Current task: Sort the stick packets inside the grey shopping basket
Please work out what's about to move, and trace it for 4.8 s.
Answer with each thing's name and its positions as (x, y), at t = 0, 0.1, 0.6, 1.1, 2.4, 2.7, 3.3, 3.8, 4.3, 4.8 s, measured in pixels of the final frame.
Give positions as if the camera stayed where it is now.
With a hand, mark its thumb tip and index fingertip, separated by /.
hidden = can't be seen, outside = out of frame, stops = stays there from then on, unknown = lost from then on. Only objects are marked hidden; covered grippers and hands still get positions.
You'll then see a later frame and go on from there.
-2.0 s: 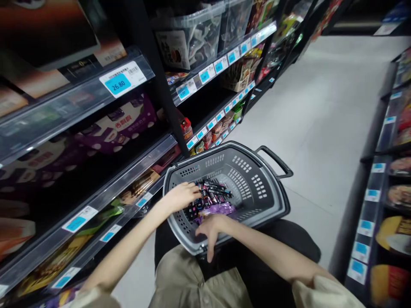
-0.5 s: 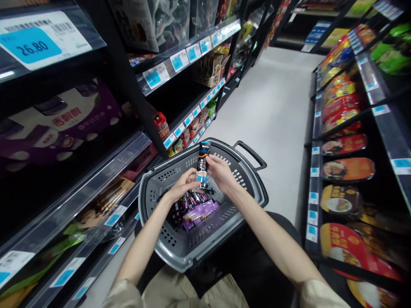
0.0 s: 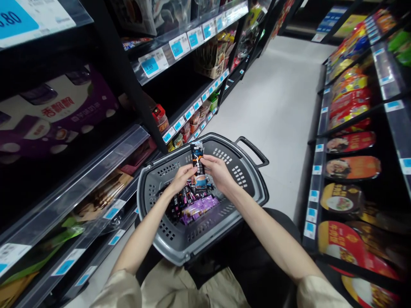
black and blue coffee stick packet: (199, 165) (199, 166) (198, 170) (195, 173) (191, 173) (188, 175) (189, 175) (188, 180) (187, 179) (186, 183)
left hand: (198, 168)/(195, 175) (198, 168)/(195, 176) (195, 168)/(194, 177) (194, 169)/(188, 174) (187, 164)/(185, 171) (185, 163)/(181, 172) (188, 164)/(185, 174) (187, 163)/(184, 174) (186, 165)/(180, 176) (185, 162)/(180, 173)
right hand: (199, 159)/(200, 158) (201, 158)/(201, 158) (201, 159)/(203, 157) (199, 162)/(201, 159) (192, 162)/(195, 158) (190, 164)/(193, 160) (187, 167)/(192, 161) (185, 165)/(189, 167) (185, 164)/(190, 167) (181, 166)/(188, 170)

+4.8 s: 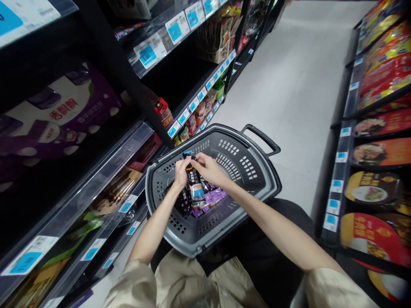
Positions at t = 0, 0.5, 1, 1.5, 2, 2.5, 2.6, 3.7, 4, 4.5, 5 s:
black and blue coffee stick packet: (193, 177) (192, 178) (194, 178) (192, 178) (192, 176) (193, 177) (193, 176) (192, 176) (193, 175) (197, 175) (200, 167)
left hand: (191, 156)/(187, 167) (191, 155)/(186, 168) (190, 153)/(184, 167) (192, 155)/(186, 168) (190, 156)/(186, 169) (191, 155)/(187, 168) (191, 155)/(186, 167) (189, 153)/(186, 166) (191, 153)/(188, 167) (190, 155)/(191, 167) (195, 157)/(195, 173)
right hand: (187, 160)/(195, 164) (186, 160)/(196, 167) (188, 160)/(194, 166) (188, 160)/(196, 167) (187, 161)/(197, 167) (189, 158)/(197, 167) (189, 158)/(195, 166) (193, 162)/(198, 167) (194, 161)/(199, 167) (193, 158)/(197, 162) (198, 149)/(201, 161)

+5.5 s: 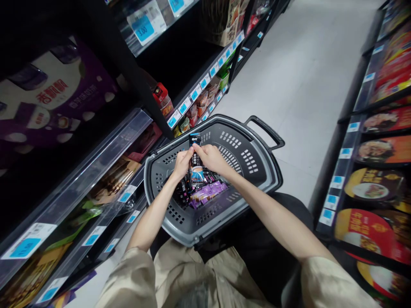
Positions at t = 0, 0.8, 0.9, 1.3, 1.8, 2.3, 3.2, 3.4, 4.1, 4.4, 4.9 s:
black and blue coffee stick packet: (196, 158) (195, 156) (195, 156) (196, 158) (197, 159) (198, 156) (195, 152) (193, 152) (198, 147) (206, 133) (205, 133)
left hand: (193, 147)/(189, 161) (189, 145)/(193, 159) (190, 145)/(193, 158) (191, 146)/(190, 160) (193, 147)/(190, 161) (196, 146)/(192, 156) (191, 144)/(195, 146) (189, 143)/(195, 143) (194, 145)/(195, 141) (192, 146)/(191, 142) (192, 146)/(191, 143)
right hand: (192, 144)/(199, 161) (196, 138)/(200, 158) (196, 140)/(200, 156) (196, 143)/(201, 156) (195, 142)/(201, 157) (196, 143)/(199, 155) (193, 156)/(203, 158) (192, 159)/(204, 161) (196, 148)/(197, 161) (206, 129)/(201, 146) (202, 133)/(199, 147)

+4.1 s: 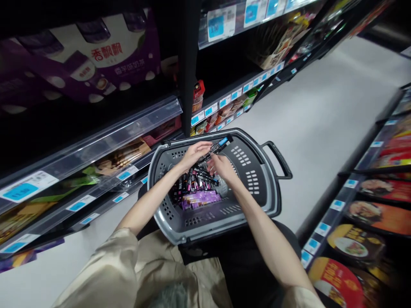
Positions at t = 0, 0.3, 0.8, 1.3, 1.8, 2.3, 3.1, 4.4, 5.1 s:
black and blue coffee stick packet: (213, 151) (227, 142) (227, 142) (228, 142) (229, 143) (229, 145) (223, 147) (209, 149) (209, 153)
left hand: (212, 149)/(212, 145) (211, 149)/(208, 144) (211, 149)/(209, 146) (211, 148)/(208, 147) (211, 147)/(207, 152) (212, 153)/(212, 149) (217, 163)/(209, 158) (210, 145)/(204, 156) (208, 144)/(201, 155)
right hand: (210, 152)/(207, 164) (230, 138)/(217, 152) (225, 140)/(215, 152) (228, 139)/(216, 152) (229, 140)/(217, 153) (229, 139)/(218, 152) (218, 145)/(221, 161) (210, 149)/(212, 165) (214, 149)/(216, 158)

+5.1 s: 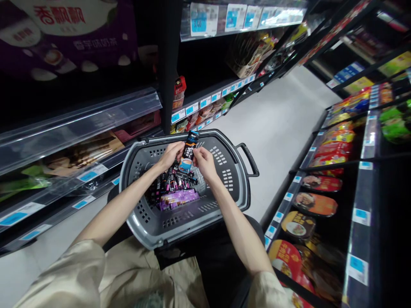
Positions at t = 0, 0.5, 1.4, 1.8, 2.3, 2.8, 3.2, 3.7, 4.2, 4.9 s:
left hand: (187, 143)/(181, 153) (188, 147)/(181, 156) (188, 148)/(183, 155) (187, 149)/(183, 157) (186, 146)/(181, 153) (189, 152)/(185, 161) (190, 152)/(186, 161) (195, 154)/(185, 163) (196, 153)/(188, 163) (193, 154)/(188, 158)

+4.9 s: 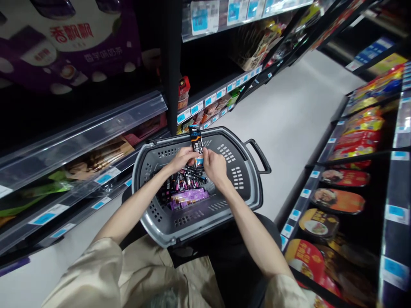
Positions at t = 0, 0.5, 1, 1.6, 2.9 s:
left hand: (201, 154)/(195, 158) (201, 154)/(196, 158) (195, 143)/(190, 153) (197, 146)/(193, 155) (195, 153)/(192, 155)

